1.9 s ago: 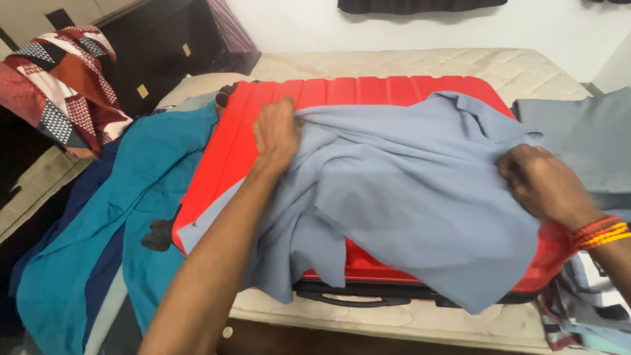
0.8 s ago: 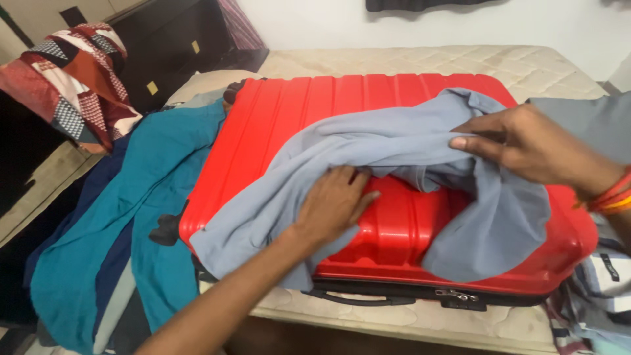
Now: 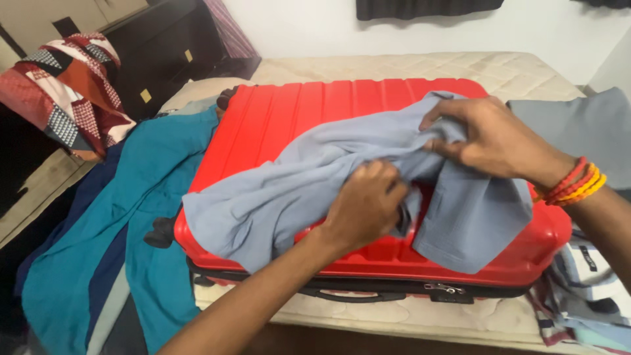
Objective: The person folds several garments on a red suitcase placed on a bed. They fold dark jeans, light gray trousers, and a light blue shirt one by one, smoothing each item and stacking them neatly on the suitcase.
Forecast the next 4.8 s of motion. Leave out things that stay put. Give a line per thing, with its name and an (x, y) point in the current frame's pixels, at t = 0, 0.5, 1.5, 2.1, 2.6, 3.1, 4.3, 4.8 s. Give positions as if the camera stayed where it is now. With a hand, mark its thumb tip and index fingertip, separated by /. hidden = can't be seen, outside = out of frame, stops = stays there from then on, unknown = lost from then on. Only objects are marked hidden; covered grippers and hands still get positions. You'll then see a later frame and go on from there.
light blue shirt: (360, 158) (372, 153) (319, 197) (350, 205) (344, 201) (343, 173) (348, 167) (347, 161)
left hand: (400, 207)/(404, 188) (346, 174)/(347, 153) (212, 176)/(215, 173) (111, 176)/(109, 176) (240, 144)/(240, 123) (241, 79)/(221, 55) (236, 143)/(226, 133) (203, 192)/(174, 186)
right hand: (426, 142)/(431, 119) (455, 157)/(450, 134) (398, 163)/(403, 135) (464, 127)/(481, 112) (455, 121)/(473, 119) (457, 106)/(478, 98) (435, 143)/(442, 121) (469, 172)/(490, 153)

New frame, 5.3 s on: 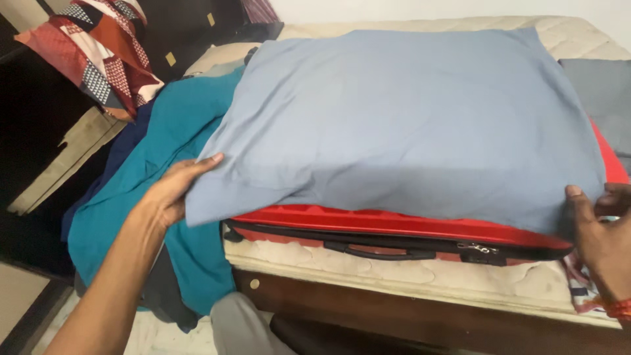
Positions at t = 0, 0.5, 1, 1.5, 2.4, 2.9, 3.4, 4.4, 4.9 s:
light blue shirt: (394, 128) (399, 138) (402, 142) (398, 132) (392, 137) (388, 117) (399, 116) (403, 130) (401, 129)
left hand: (219, 161)/(225, 169) (227, 168)/(234, 175) (193, 178)/(205, 186) (246, 138)/(241, 135) (254, 81)/(228, 88) (251, 47)/(244, 50) (285, 41)/(274, 40) (230, 164)/(205, 157) (236, 194)/(231, 199)
right hand: (572, 191)/(609, 191) (586, 186)/(588, 191) unknown

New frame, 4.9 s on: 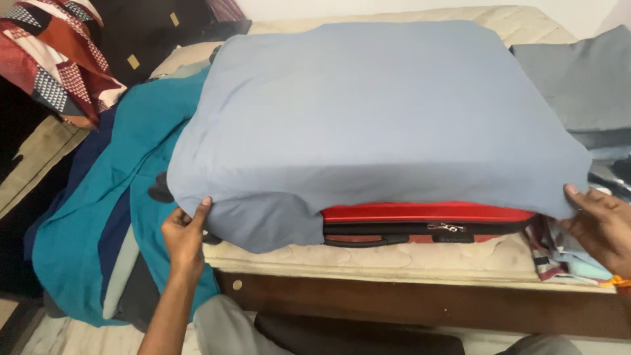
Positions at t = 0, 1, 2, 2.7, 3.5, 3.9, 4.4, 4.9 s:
light blue shirt: (370, 123) (365, 117) (365, 82) (352, 78) (343, 81) (352, 81) (362, 85) (365, 86)
left hand: (207, 201)/(203, 207) (138, 138)/(153, 147) (218, 112)/(202, 118) (200, 84)/(203, 91) (214, 120)/(211, 106) (210, 123)/(204, 107) (214, 122)/(196, 110) (204, 118)/(171, 125)
right hand: (569, 190)/(560, 198) (591, 144)/(590, 145) (455, 95)/(464, 88) (279, 77)/(275, 80) (301, 106)/(299, 93) (305, 133)/(301, 101) (434, 90)/(450, 72) (532, 103)/(561, 117)

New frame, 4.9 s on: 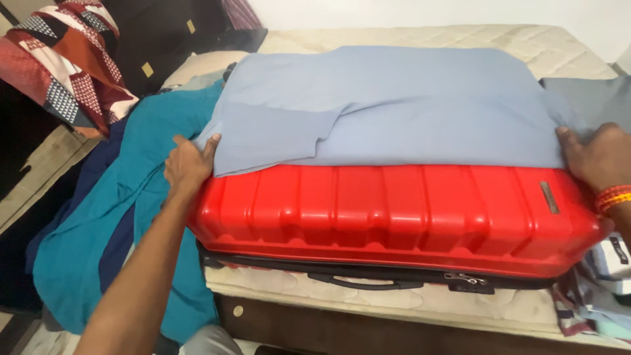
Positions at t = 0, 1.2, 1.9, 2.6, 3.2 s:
light blue shirt: (385, 110) (387, 145) (374, 144) (374, 144) (381, 145)
left hand: (217, 138)/(183, 144) (195, 175)/(175, 180) (196, 142)/(185, 144) (315, 97)/(304, 80) (268, 75)/(243, 66)
right hand: (564, 137)/(597, 154) (591, 163)/(602, 165) (506, 162)/(524, 134) (451, 87)/(460, 71) (531, 75)/(530, 64)

